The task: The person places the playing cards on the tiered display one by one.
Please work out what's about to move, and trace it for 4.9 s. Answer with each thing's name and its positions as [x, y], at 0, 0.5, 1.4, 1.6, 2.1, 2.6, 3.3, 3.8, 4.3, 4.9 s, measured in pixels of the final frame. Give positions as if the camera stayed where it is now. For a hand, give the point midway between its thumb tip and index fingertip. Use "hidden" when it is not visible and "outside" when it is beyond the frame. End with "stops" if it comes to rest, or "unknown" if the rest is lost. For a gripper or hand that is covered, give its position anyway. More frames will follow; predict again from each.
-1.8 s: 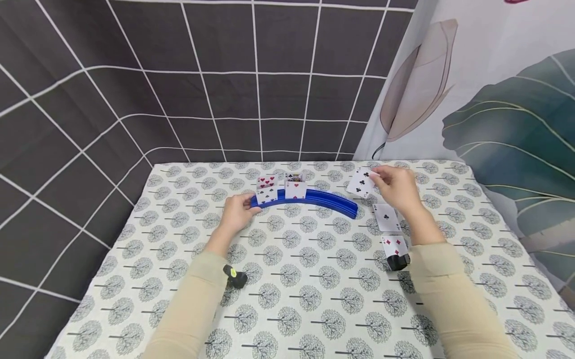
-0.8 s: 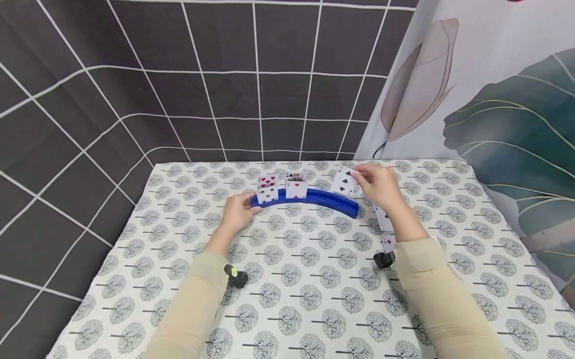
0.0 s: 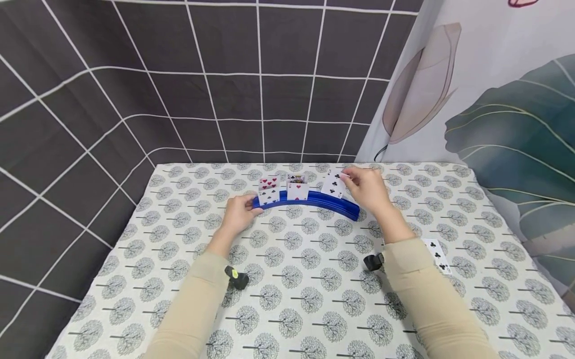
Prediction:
right hand: [345, 175] [340, 175] [336, 186] [339, 189] [354, 193] [367, 193] [384, 197] [394, 200] [403, 206] [411, 214]

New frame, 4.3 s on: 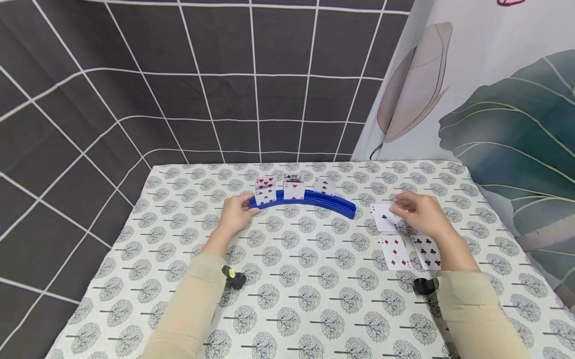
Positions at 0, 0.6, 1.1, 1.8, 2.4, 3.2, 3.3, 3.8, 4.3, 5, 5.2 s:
eight of clubs playing card: [428, 252] [428, 252] [428, 252] [428, 252] [429, 251] [430, 251] [430, 250] [422, 223] [412, 211] [400, 203] [395, 202]
right hand: [398, 204] [407, 212] [413, 222] [421, 235] [424, 245] [428, 250] [429, 248] [431, 213] [425, 203] [412, 196] [406, 196]

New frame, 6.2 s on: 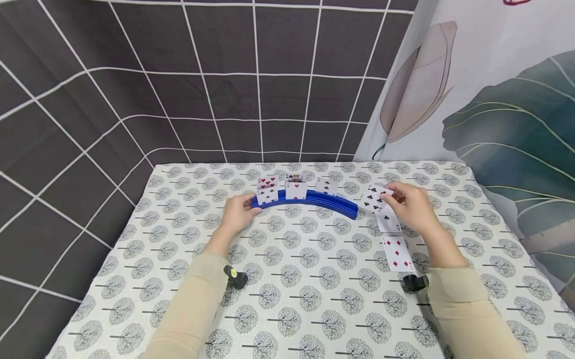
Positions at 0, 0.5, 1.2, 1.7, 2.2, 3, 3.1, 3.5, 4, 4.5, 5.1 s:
eight of clubs playing card: [376, 198] [370, 198] [356, 197] [347, 197] [341, 199] [335, 197] [334, 197] [330, 196] [326, 196] stops
right hand: [388, 193] [381, 192] [368, 193] [358, 195] [352, 195] [345, 192] [344, 192] [341, 192] [336, 193] [335, 192] [347, 193]

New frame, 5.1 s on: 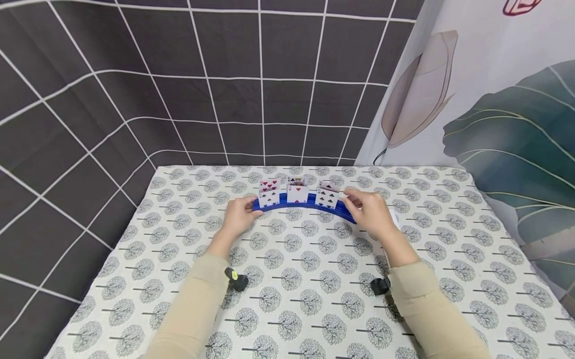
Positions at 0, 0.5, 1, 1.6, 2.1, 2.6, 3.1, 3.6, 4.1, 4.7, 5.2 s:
ace of clubs playing card: [394, 216] [394, 216] [394, 216] [394, 216] [394, 216] [394, 216] [388, 223] [389, 221] [387, 214] [380, 207] [374, 200]
right hand: [348, 196] [360, 196] [372, 200] [384, 205] [388, 212] [391, 219] [393, 217] [395, 212] [396, 204] [392, 198] [386, 193]

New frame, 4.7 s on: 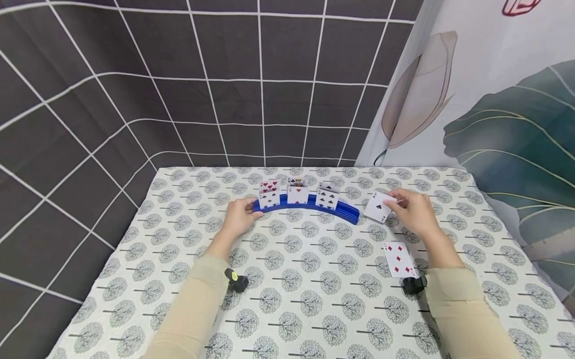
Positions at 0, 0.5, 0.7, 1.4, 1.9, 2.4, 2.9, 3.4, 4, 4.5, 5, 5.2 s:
ace of clubs playing card: [379, 207] [373, 200] [370, 200] [361, 199] [359, 199] [354, 198] stops
right hand: [392, 199] [386, 193] [382, 193] [373, 192] [369, 193] [363, 194] [361, 198] [366, 208] [376, 222] [382, 226] [388, 232] [390, 234]

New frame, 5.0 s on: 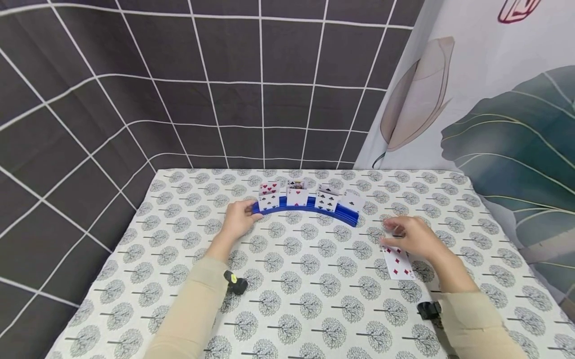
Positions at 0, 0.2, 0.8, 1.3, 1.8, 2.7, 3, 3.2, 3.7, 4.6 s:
five of diamonds playing card: [398, 262] [398, 262] [398, 262] [397, 262] [398, 261] [382, 229] [378, 223] [373, 218] [366, 213] [353, 210]
right hand: [387, 234] [389, 236] [395, 246] [397, 253] [399, 256] [389, 225] [385, 217] [381, 213] [374, 208] [360, 207]

